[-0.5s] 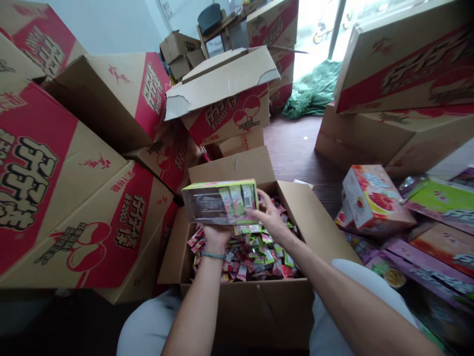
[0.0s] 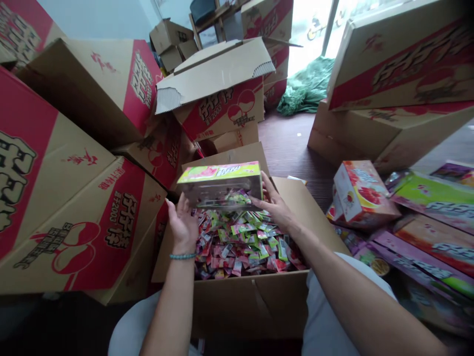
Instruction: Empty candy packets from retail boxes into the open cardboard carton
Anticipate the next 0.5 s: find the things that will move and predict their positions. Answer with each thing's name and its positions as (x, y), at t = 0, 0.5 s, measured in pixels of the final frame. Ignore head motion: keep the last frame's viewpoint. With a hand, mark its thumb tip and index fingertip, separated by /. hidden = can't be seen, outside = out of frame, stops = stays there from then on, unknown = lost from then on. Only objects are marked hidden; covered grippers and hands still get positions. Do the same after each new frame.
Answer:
green candy retail box: (221, 185) (279, 148)
left hand: (166, 200)/(188, 190) (257, 227)/(246, 209)
right hand: (253, 196)/(260, 170) (302, 174)/(304, 168)

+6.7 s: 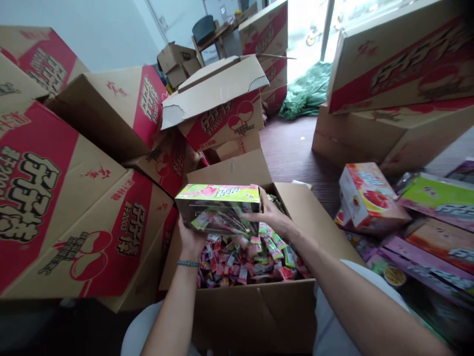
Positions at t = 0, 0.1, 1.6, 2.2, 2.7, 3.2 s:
green candy retail box: (218, 208) (224, 205) (312, 170) hidden hidden hidden
green candy retail box: hidden hidden hidden (400, 338) (400, 338) outside
left hand: (183, 213)/(196, 205) (189, 214)/(198, 208) (228, 257)/(224, 247) unknown
right hand: (246, 211)/(251, 181) (248, 204)/(253, 179) (358, 184)/(383, 168) unknown

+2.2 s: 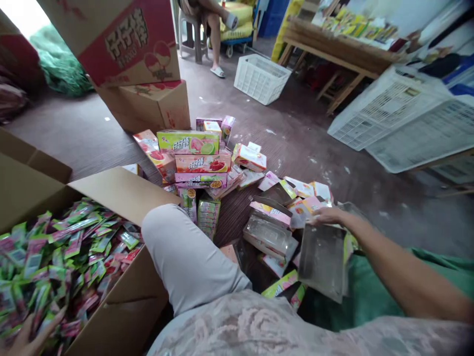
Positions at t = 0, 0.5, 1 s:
green candy retail box: (324, 260) (344, 216) (344, 216)
green candy retail box: (208, 218) (208, 218) (215, 233)
right hand: (296, 207)/(303, 207) (204, 223)/(201, 223) (218, 222)/(216, 215)

